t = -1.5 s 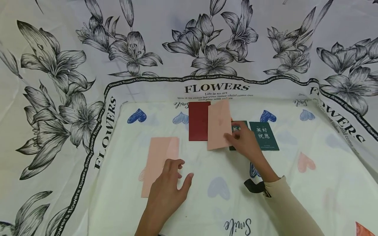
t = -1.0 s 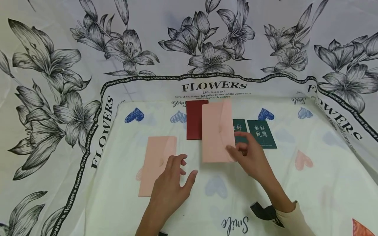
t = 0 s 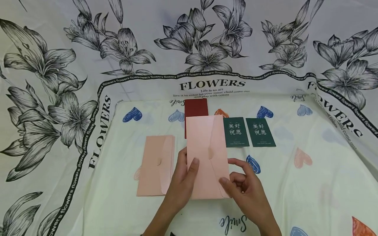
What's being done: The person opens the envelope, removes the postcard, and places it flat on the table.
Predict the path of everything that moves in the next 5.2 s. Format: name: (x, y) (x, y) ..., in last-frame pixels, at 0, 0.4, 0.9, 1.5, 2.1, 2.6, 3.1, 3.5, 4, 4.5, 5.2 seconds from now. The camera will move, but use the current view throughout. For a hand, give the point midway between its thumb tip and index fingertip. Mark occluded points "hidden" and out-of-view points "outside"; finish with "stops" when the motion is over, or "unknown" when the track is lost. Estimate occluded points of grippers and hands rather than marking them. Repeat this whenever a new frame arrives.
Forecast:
pink envelope: (207, 157) (205, 159) (210, 160) (211, 161) (212, 159) (216, 160) (218, 160) (220, 160) (219, 160) (218, 160) (214, 158)
left hand: (193, 153) (194, 155) (205, 163) (208, 164) (205, 163) (206, 164) (208, 168) (209, 171) (209, 170) (209, 169) (205, 166)
right hand: (220, 170) (218, 172) (220, 162) (222, 161) (238, 160) (241, 161) (228, 165) (227, 168) (228, 167) (230, 167) (244, 163)

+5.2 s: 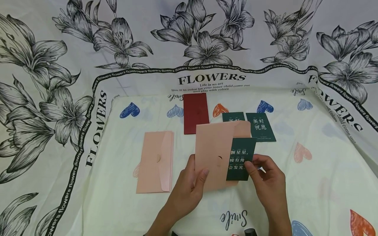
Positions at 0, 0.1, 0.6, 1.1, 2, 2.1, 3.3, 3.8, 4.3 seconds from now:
pink envelope: (215, 156) (214, 156) (210, 155) (203, 151) (198, 151) (198, 150) (204, 152) (205, 153) (209, 154)
green postcard with three lines of text: (240, 159) (241, 159) (249, 154) (284, 141) (289, 127) (288, 127) (283, 129) (280, 129) (280, 129)
left hand: (205, 164) (205, 164) (199, 164) (192, 162) (187, 160) (187, 159) (194, 160) (194, 160) (197, 161)
right hand: (245, 160) (247, 160) (263, 156) (304, 142) (302, 123) (301, 124) (293, 129) (278, 121) (241, 147)

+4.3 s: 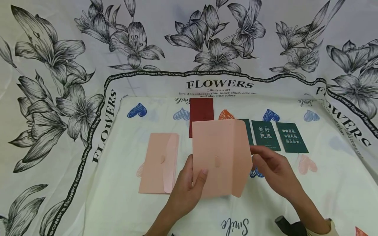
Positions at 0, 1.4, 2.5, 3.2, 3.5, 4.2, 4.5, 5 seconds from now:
pink envelope: (215, 158) (218, 164) (222, 168) (215, 167) (210, 167) (158, 154) (158, 157) (159, 161)
left hand: (204, 164) (202, 165) (203, 166) (204, 169) (200, 169) (146, 152) (144, 154) (143, 160)
right hand: (248, 153) (225, 174) (231, 175) (222, 176) (216, 173) (221, 176) stops

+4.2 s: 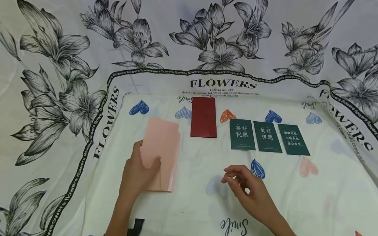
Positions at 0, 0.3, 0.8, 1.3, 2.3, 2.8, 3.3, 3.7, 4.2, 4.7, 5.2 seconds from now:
pink envelope: (159, 152) (159, 155) (160, 159) stops
dark red envelope: (204, 117) (204, 117) (204, 117) (204, 117) (208, 116) (221, 116) (222, 145) (225, 159) (228, 161) (227, 162) (229, 159)
left hand: (148, 150) (146, 151) (144, 158) (145, 154) (187, 167) (190, 168) (195, 158) (209, 160) (216, 163) (215, 165) (210, 162)
right hand: (223, 176) (223, 176) (221, 177) (221, 158) (212, 120) (227, 118) (231, 151) (232, 170) (233, 169) (238, 169) (265, 167)

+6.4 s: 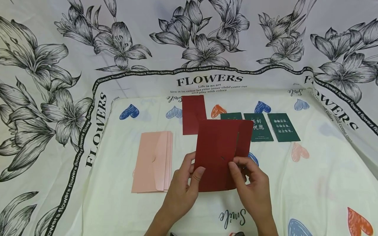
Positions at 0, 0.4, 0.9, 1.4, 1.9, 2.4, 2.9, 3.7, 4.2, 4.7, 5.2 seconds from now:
dark red envelope: (219, 155) (219, 156) (215, 155) (206, 153) (194, 147) (196, 149) (197, 150) (212, 157) (209, 165) (203, 172) (204, 172)
green postcard with four lines of text: (237, 144) (236, 147) (237, 155) (245, 153) (259, 157) (254, 163) (253, 162) (250, 161) stops
left hand: (202, 163) (201, 162) (198, 161) (190, 157) (178, 152) (180, 153) (180, 154) (195, 161) (200, 165) (189, 162) (191, 163)
right hand: (228, 164) (227, 166) (238, 162) (257, 159) (273, 161) (265, 166) (265, 164) (243, 158) (216, 168) (210, 173) (210, 174)

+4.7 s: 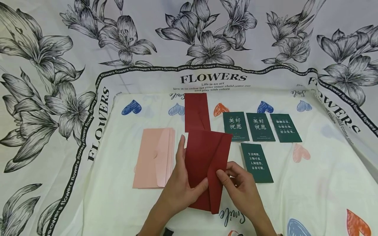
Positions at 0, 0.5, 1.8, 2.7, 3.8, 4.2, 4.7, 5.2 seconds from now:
dark red envelope: (206, 170) (207, 171) (208, 171) (170, 148) (151, 154) stops
left hand: (193, 160) (195, 161) (194, 157) (158, 156) (135, 158) (133, 163) (144, 161) (154, 164)
right hand: (213, 171) (213, 172) (213, 171) (219, 163) (219, 164) (216, 162) (210, 119) (200, 112)

